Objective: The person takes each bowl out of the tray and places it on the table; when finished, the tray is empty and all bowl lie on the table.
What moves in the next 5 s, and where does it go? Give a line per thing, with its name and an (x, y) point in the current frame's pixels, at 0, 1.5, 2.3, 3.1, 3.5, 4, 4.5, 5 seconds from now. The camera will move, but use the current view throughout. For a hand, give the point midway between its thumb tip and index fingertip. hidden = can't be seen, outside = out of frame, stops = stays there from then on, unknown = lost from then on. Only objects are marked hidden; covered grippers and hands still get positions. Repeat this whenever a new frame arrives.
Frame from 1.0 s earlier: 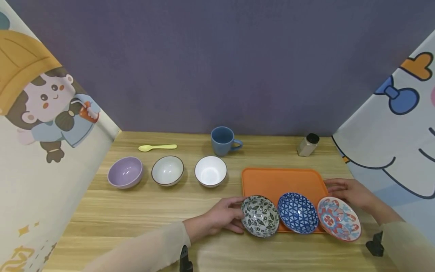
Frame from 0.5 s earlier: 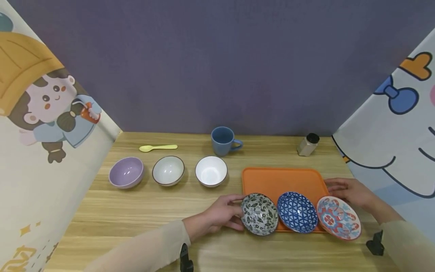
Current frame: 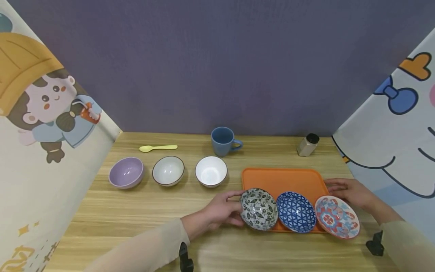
black and white leaf-patterned bowl: (259, 209) (179, 187) (134, 204) (121, 209) stops
left hand: (246, 204) (162, 188) (117, 209) (103, 217) (102, 214) (98, 215) (106, 194) (174, 176)

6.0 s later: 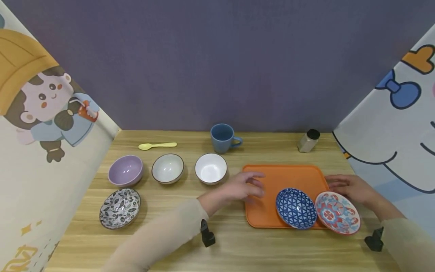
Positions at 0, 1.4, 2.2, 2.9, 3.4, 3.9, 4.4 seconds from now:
blue geometric-patterned bowl: (296, 209) (297, 209) (297, 209) (297, 207) (271, 196) (232, 190) (195, 197)
left hand: (268, 186) (287, 201) (289, 203) (287, 198) (259, 189) (219, 186) (182, 196)

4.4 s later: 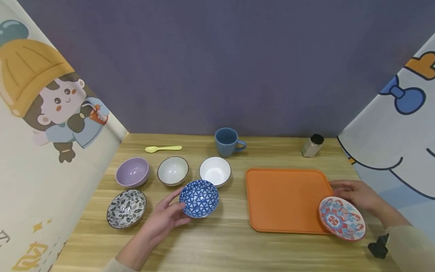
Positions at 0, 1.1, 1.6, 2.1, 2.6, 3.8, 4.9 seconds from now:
blue geometric-patterned bowl: (199, 199) (180, 208) (177, 207) stops
left hand: (186, 198) (165, 210) (161, 210) (161, 213) (159, 206) (278, 187) (319, 200)

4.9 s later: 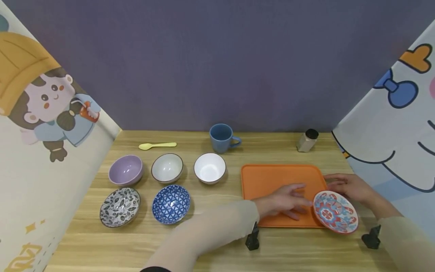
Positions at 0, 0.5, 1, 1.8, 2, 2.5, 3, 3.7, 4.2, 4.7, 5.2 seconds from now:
red and light blue floral bowl: (336, 212) (336, 211) (335, 212) (331, 211) (330, 212) (328, 213) (315, 207) (267, 195) (240, 198) (230, 203) (229, 205)
left hand: (313, 195) (318, 199) (327, 206) (321, 208) (321, 207) (318, 208) (304, 200) (253, 191) (225, 196) (215, 203) (214, 205)

